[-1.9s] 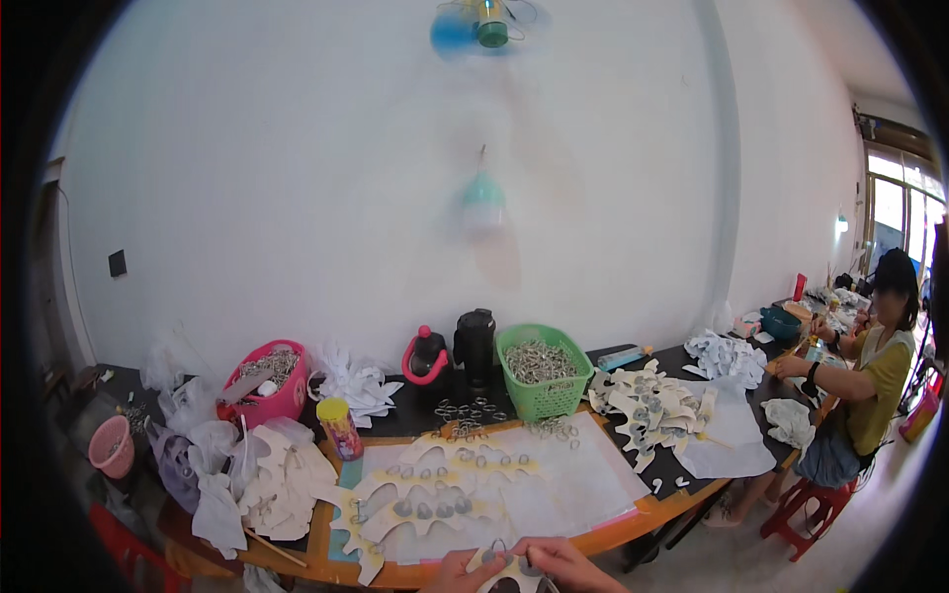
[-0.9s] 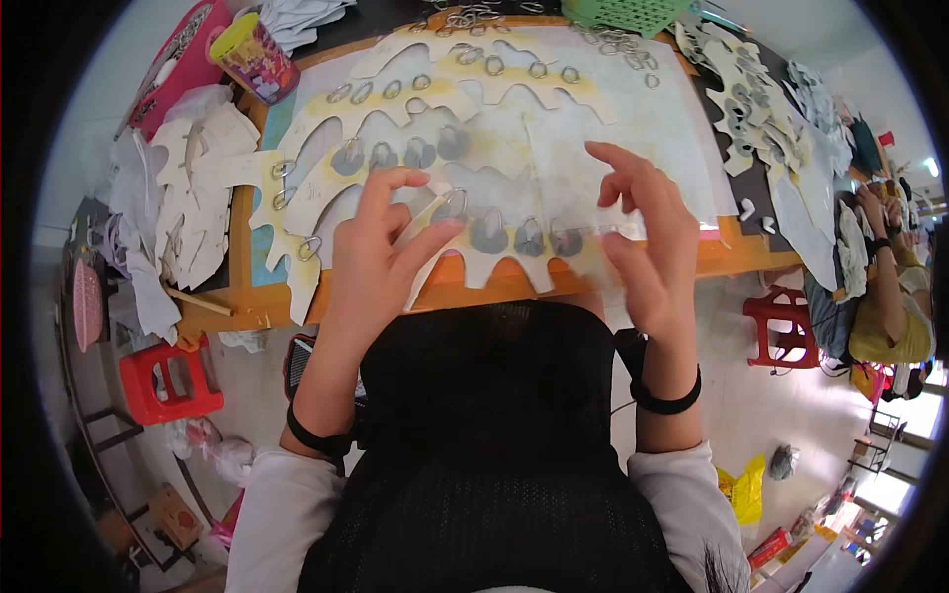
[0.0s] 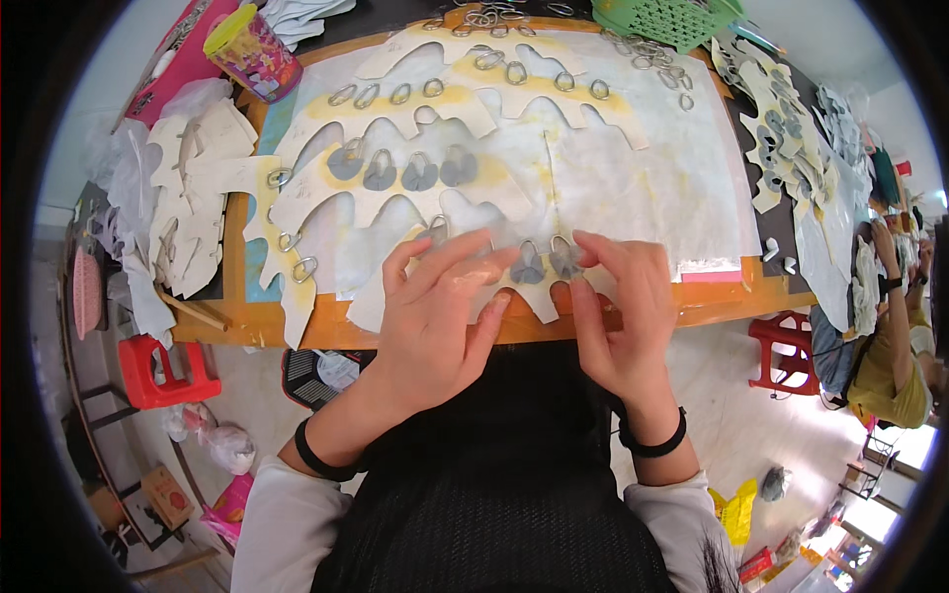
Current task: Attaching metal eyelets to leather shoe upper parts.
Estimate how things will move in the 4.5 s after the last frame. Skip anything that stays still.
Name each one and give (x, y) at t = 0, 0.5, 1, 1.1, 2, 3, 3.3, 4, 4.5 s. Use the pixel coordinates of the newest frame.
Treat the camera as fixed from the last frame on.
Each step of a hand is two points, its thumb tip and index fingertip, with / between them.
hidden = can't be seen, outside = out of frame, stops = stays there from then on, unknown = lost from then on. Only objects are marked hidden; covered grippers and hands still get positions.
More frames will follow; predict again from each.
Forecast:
cream leather shoe upper piece with metal eyelets and grey patches: (501, 276) (521, 281) (533, 283) (534, 279) (522, 277) (503, 277) (505, 273) (524, 277) (510, 274)
left hand: (494, 292)/(506, 263) (512, 284)/(530, 247) (510, 286)/(532, 266) (512, 288)/(533, 275) (509, 266)/(505, 258) (504, 321)/(497, 273) (507, 302)/(508, 257) (504, 275)/(514, 263) (502, 312)/(506, 293)
right hand: (582, 287)/(580, 243) (554, 278)/(557, 256) (566, 276)/(571, 261) (573, 273)/(578, 248) (569, 297)/(572, 254) (555, 304)/(542, 266) (550, 291)/(543, 272) (553, 282)/(561, 259) (559, 304)/(552, 282)

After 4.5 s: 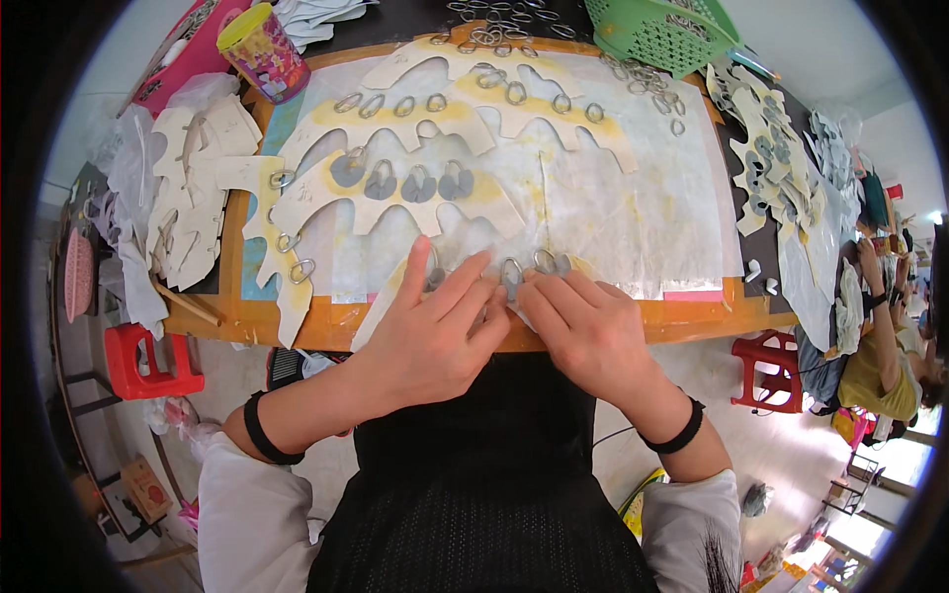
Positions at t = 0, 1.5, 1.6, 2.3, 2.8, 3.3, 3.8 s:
cream leather shoe upper piece with metal eyelets and grey patches: (498, 285) (513, 356) (512, 355) (518, 346) (481, 307) stops
left hand: (488, 321)/(494, 303) (525, 385)/(541, 366) (524, 388)/(541, 369) (512, 358)/(506, 373) (482, 323)/(474, 340) (472, 335)/(462, 353) (476, 330)/(462, 347)
right hand: (544, 315)/(538, 294) (563, 403)/(564, 405) (563, 405)/(562, 406) (644, 338)/(620, 343) (726, 320)/(719, 309) (723, 297)/(740, 307) (735, 267)/(747, 288)

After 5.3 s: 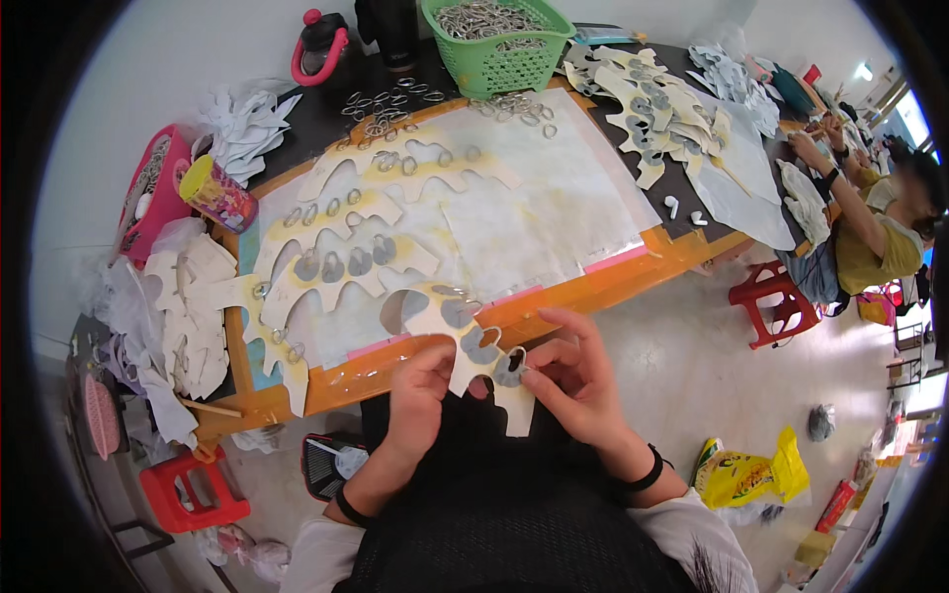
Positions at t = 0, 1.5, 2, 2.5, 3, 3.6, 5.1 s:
cream leather shoe upper piece with metal eyelets and grey patches: (466, 337) (493, 372) (471, 365) (475, 364) (455, 371) (462, 366) (478, 352)
left hand: (477, 376)/(482, 351) (499, 398)/(508, 357) (511, 385)/(508, 361) (501, 396)/(510, 359) (506, 379)/(496, 388) (432, 372)/(442, 330) (486, 360)/(491, 348)
right hand: (533, 375)/(547, 310) (563, 383)/(546, 398) (534, 376)/(533, 372) (547, 359)/(540, 372) (519, 379)/(525, 386) (530, 365)/(537, 382) (520, 354)/(529, 330)

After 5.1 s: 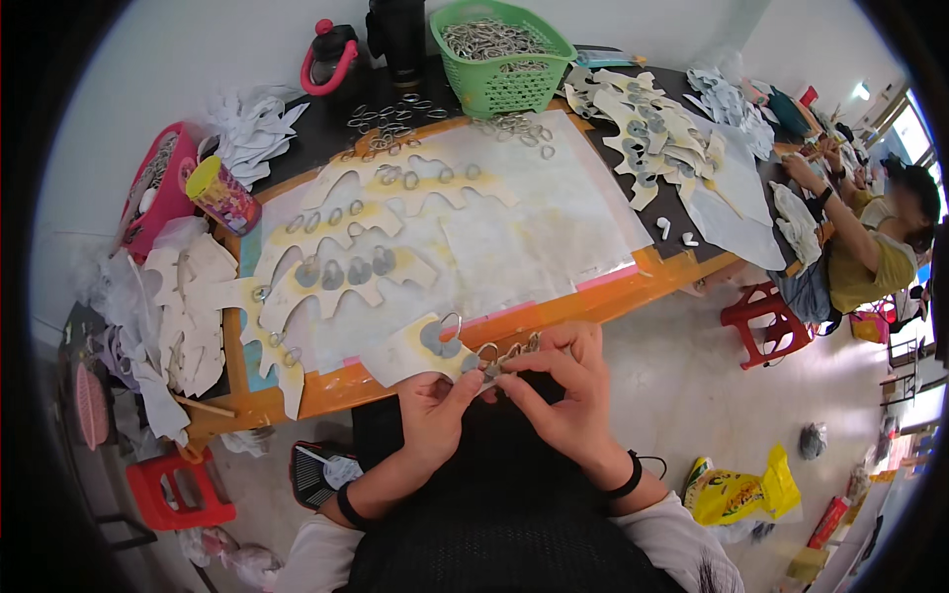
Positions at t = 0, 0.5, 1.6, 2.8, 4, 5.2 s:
cream leather shoe upper piece with metal eyelets and grey patches: (472, 365) (468, 371) (464, 363) (472, 370) (487, 389) (475, 386)
left hand: (479, 372)/(484, 361) (470, 363)/(470, 352) (480, 375)/(487, 380) (475, 366)/(486, 359) (491, 387)/(503, 346) (388, 390)/(383, 303)
right hand: (512, 367)/(522, 344) (498, 374)/(506, 370) (502, 380)/(503, 380) (513, 397)/(514, 383) (511, 384)/(512, 379) (514, 381)/(514, 374)

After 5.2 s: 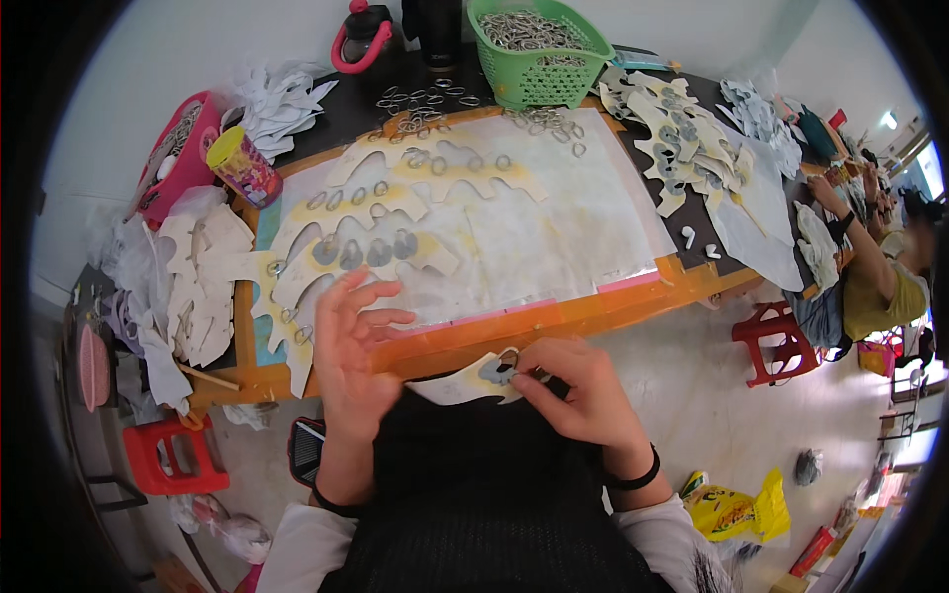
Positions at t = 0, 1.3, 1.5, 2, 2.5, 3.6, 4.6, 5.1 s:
cream leather shoe upper piece with metal eyelets and grey patches: (486, 380) (486, 405) (494, 400) (485, 402) (501, 392) (501, 343) (463, 343) (470, 343)
left hand: (401, 378)/(401, 287) (480, 358)/(480, 383) (479, 351)/(482, 380) (479, 350)/(483, 383) (504, 390)/(497, 392) (503, 382)/(495, 333) (471, 336)/(475, 319) (429, 367)/(489, 363)
right hand: (526, 377)/(527, 370) (503, 389)/(509, 383) (522, 381)/(512, 378) (499, 386)/(509, 385) (516, 361)/(519, 381) (544, 298)/(510, 309) (531, 377)/(524, 390) (532, 376)/(533, 387)

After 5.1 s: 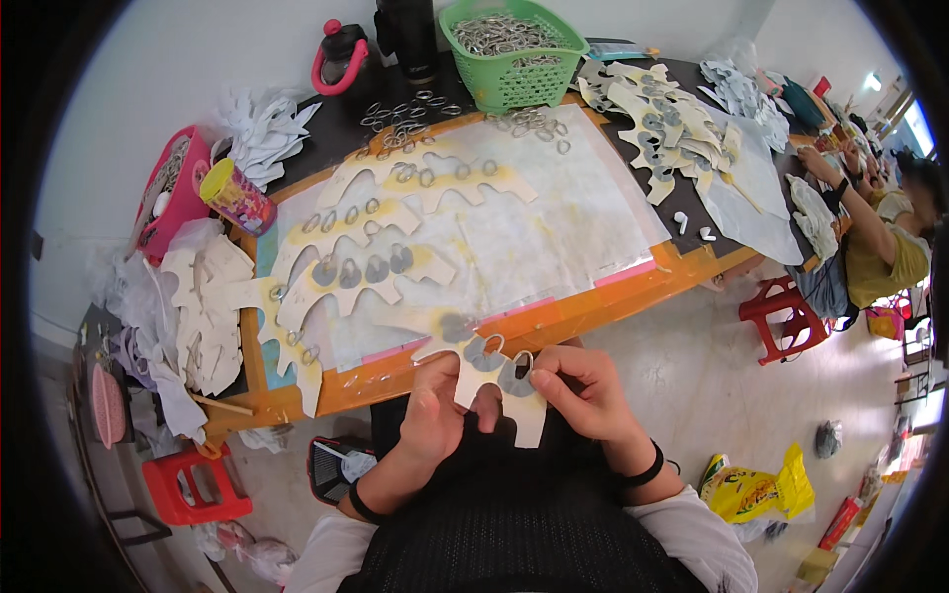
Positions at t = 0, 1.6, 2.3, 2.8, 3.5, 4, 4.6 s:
cream leather shoe upper piece with metal eyelets and grey patches: (472, 350) (661, 159) stops
left hand: (434, 376)/(494, 367) (519, 357)/(470, 321) (521, 382)/(438, 292) (514, 459)/(462, 304) (514, 431)/(481, 334) (479, 355)/(475, 347) (449, 346)/(465, 340)
right hand: (536, 376)/(539, 387) (527, 352)/(526, 356) (535, 328)/(538, 345) (504, 436)/(490, 424) (580, 333)/(527, 340) (567, 367)/(477, 351) (523, 381)/(509, 340)

